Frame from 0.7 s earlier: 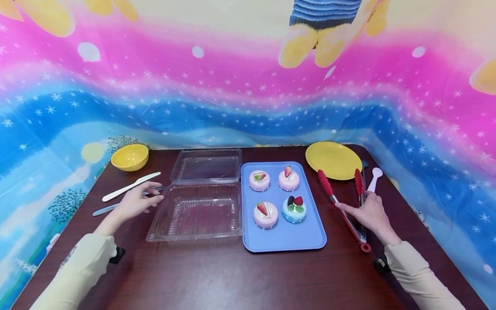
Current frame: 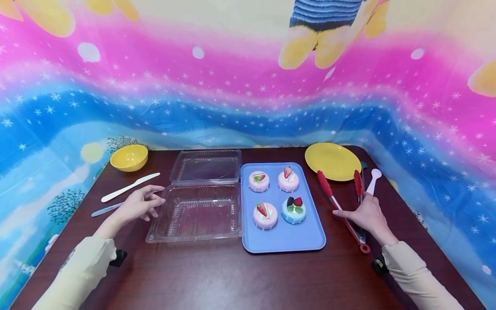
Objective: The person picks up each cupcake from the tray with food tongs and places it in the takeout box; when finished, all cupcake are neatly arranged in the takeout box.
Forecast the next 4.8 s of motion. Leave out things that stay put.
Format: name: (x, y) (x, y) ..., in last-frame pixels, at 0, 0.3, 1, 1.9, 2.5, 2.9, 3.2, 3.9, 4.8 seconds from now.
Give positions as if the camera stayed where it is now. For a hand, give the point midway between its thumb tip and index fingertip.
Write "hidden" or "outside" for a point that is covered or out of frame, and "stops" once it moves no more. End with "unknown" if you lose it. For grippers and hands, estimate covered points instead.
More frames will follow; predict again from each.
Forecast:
red food tongs: (348, 208) (348, 207) (348, 208) (347, 207) (348, 208) (347, 211) (345, 217) (332, 226) (328, 223)
right hand: (345, 203) (345, 202) (346, 199) (345, 201) (346, 201) (344, 206) (342, 215) (329, 226) (324, 222)

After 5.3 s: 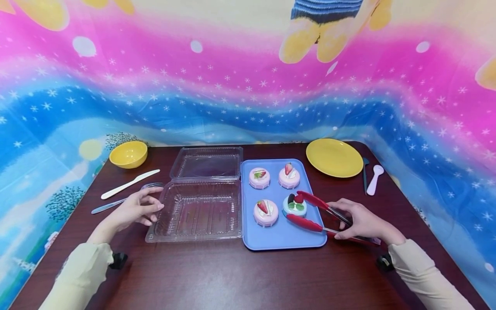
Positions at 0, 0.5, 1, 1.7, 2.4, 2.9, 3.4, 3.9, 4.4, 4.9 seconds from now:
red food tongs: (329, 221) (329, 221) (329, 221) (329, 222) (329, 219) (327, 210) (301, 197) (255, 192) (227, 191) (211, 198)
blue cupcake with berries: (295, 207) (295, 207) (295, 207) (294, 207) (295, 205) (293, 197) (264, 187) (219, 188) (192, 187) (181, 198)
right hand: (326, 219) (326, 220) (326, 220) (326, 222) (327, 220) (327, 211) (301, 198) (258, 192) (229, 191) (213, 198)

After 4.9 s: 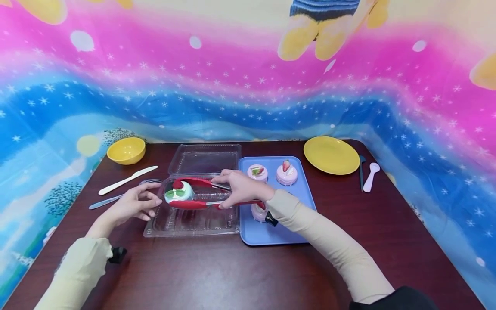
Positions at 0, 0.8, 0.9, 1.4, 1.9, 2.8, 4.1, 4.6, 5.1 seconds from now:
red food tongs: (209, 194) (207, 198) (207, 198) (207, 197) (207, 197) (224, 181) (299, 216) stops
right hand: (212, 194) (206, 198) (206, 198) (207, 198) (207, 197) (227, 181) (299, 217) (296, 219) (296, 219)

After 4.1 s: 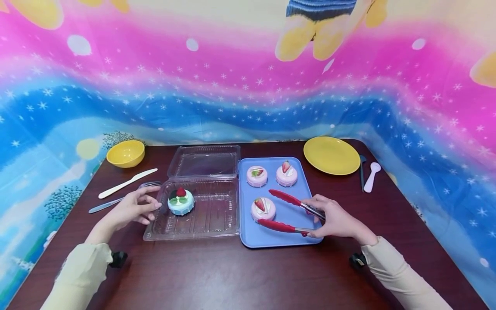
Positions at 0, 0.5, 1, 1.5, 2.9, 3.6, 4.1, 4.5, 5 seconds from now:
red food tongs: (298, 218) (295, 219) (295, 220) (296, 218) (233, 202) (223, 208) (219, 210) stops
pink cupcake with strawberry: (263, 210) (263, 210) (263, 210) (263, 207) (198, 201) (185, 209) (184, 217) (181, 221) (182, 221)
right hand: (299, 218) (295, 220) (296, 221) (296, 219) (238, 202) (225, 208) (220, 209) (216, 212) (217, 212)

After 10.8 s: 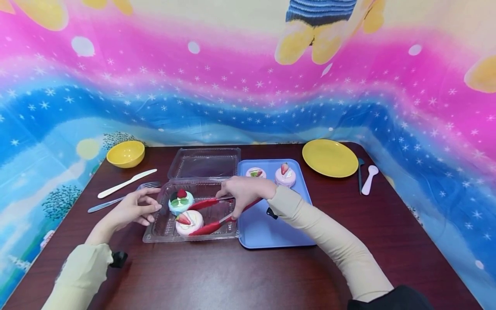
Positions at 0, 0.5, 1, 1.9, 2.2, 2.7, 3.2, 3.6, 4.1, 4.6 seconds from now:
right hand: (220, 209) (221, 208) (222, 206) (222, 205) (224, 204) (224, 204) stops

